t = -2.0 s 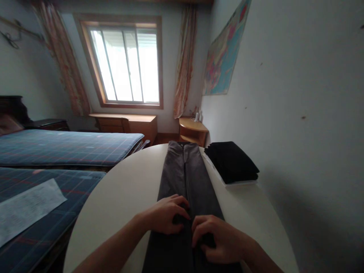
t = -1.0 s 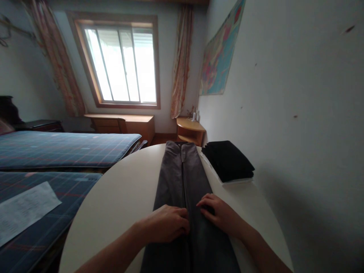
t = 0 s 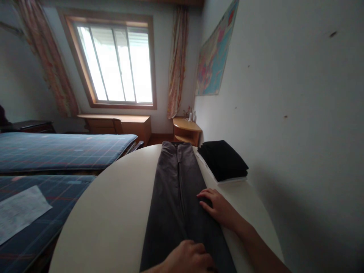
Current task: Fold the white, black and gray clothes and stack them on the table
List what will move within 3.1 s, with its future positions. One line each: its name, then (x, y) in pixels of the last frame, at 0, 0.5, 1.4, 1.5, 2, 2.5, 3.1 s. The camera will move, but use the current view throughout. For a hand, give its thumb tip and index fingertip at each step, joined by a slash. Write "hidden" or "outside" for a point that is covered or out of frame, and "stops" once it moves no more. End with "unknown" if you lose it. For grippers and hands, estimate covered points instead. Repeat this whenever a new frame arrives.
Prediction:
left hand: outside outside outside (200, 249)/(199, 248) (158, 192)/(155, 192) (152, 196)/(151, 196) (152, 198)/(152, 195)
right hand: (201, 202)/(197, 197) (202, 200)/(200, 200) (204, 192)/(203, 185) (203, 192)/(201, 188) (175, 175)/(181, 178) (176, 177)/(180, 172) (183, 194)/(185, 195)

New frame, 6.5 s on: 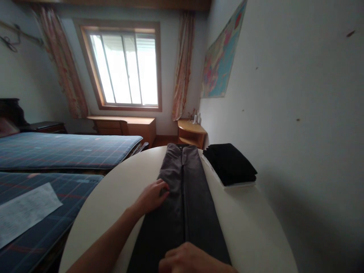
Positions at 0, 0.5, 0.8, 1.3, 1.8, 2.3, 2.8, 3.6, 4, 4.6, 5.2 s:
gray trousers: (183, 203) (183, 201) (182, 208) (183, 212) (185, 192) (184, 188) (184, 216) (184, 216) (183, 207) (180, 205) (182, 223)
left hand: (167, 194)/(169, 192) (175, 255)/(176, 237) outside outside (173, 176)/(179, 173) (165, 227)/(169, 214) outside (157, 227)/(160, 217) (164, 166)/(164, 163) (159, 185)/(154, 170) (159, 202)/(150, 184)
right hand: outside outside/(189, 253) (205, 272)/(194, 266) outside (209, 181)/(197, 171) (198, 234)/(190, 215) outside (213, 235)/(210, 225) (204, 171)/(202, 169) (190, 236)/(183, 209) outside

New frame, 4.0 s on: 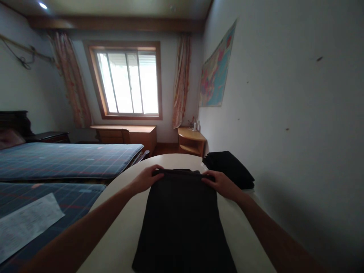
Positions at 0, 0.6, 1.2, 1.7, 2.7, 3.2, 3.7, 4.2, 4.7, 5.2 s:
gray trousers: (183, 215) (180, 214) (182, 231) (183, 229) (182, 224) (183, 225) (184, 216) (186, 230) (186, 238) (181, 238)
left hand: (164, 175)/(164, 172) (160, 193)/(154, 179) (160, 211)/(151, 193) (161, 202)/(160, 193) (175, 196)/(174, 185) (165, 191)/(166, 188) (164, 176)/(166, 171) (148, 225)/(163, 216) (168, 231)/(172, 230) (173, 223)/(174, 204)
right hand: (202, 179)/(201, 177) (190, 244)/(182, 218) outside (199, 201)/(199, 197) (183, 193)/(183, 184) (192, 190)/(195, 185) (196, 176)/(197, 171) (218, 223)/(205, 212) (200, 229)/(205, 235) (181, 232)/(180, 209)

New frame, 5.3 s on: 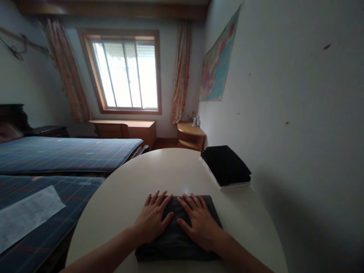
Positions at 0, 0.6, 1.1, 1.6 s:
gray trousers: (177, 227) (181, 226) (209, 163) (227, 160)
left hand: (171, 213)/(172, 196) (153, 194)/(157, 190) (156, 200)/(158, 193) (157, 205)/(161, 195)
right hand: (178, 220)/(177, 199) (179, 210)/(178, 200) (207, 146)/(210, 143) (227, 149)/(233, 145)

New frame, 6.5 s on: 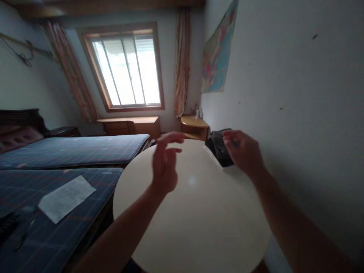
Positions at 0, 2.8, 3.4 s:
gray trousers: (222, 143) (188, 159) (193, 195)
plain black garment: (224, 160) (224, 160) (225, 146)
left hand: (169, 153)/(176, 142) (188, 88)/(182, 78) (184, 186)/(191, 173)

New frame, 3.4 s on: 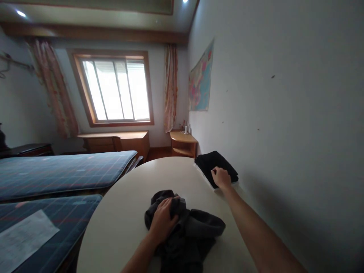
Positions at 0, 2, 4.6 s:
gray trousers: (185, 229) (216, 233) (216, 233)
plain black garment: (215, 165) (174, 223) (181, 236)
black garment with yellow print: hidden (216, 167) (160, 105)
left hand: (175, 217)/(182, 199) (181, 176)/(180, 177) (156, 88)/(156, 75)
right hand: (213, 171)/(213, 172) (215, 170)/(215, 172) (208, 144)/(205, 141)

